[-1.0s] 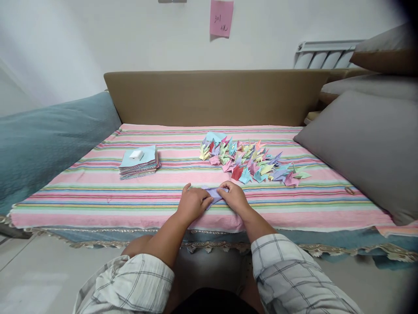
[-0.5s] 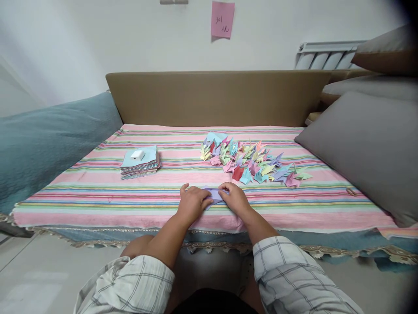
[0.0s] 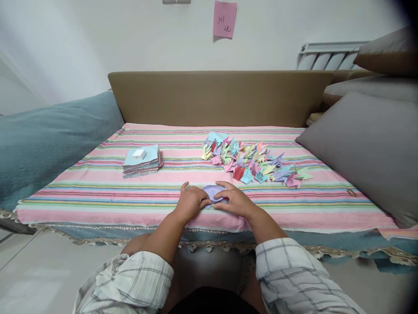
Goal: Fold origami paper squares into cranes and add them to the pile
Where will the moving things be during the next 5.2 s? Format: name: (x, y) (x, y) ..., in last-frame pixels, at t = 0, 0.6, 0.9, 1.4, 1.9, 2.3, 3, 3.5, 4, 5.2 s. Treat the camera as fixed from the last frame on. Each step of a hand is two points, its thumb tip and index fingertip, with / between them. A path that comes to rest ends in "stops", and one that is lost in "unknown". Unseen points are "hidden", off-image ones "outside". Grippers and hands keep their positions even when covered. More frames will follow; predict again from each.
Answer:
left hand: (211, 200)/(208, 201) (205, 197)/(200, 198) (206, 196)/(199, 198) (205, 195)/(197, 198) (191, 196)/(196, 192) (209, 213)/(217, 205) (210, 215)/(218, 203) (211, 215)/(219, 202) (210, 215)/(220, 202) (210, 214)/(216, 205)
right hand: (215, 206)/(213, 199) (215, 198)/(216, 199) (215, 198)/(217, 199) (215, 199)/(216, 199) (215, 199)/(216, 200) (219, 197)/(219, 197) (223, 197)/(223, 199) (222, 197)/(224, 198) (229, 196)/(229, 196) (228, 208)/(215, 203)

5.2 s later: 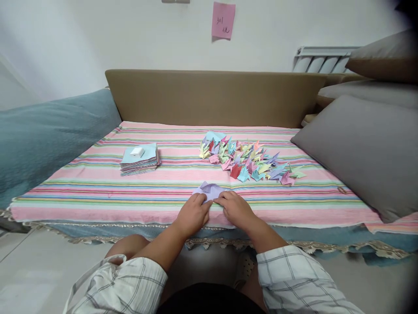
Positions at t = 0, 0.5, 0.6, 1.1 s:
left hand: (207, 211)/(214, 202) (205, 211)/(205, 200) (206, 211)/(204, 200) (206, 200)/(204, 197)
right hand: (225, 205)/(212, 201) (231, 202)/(222, 198) (230, 200)/(221, 197) (222, 195)/(217, 190)

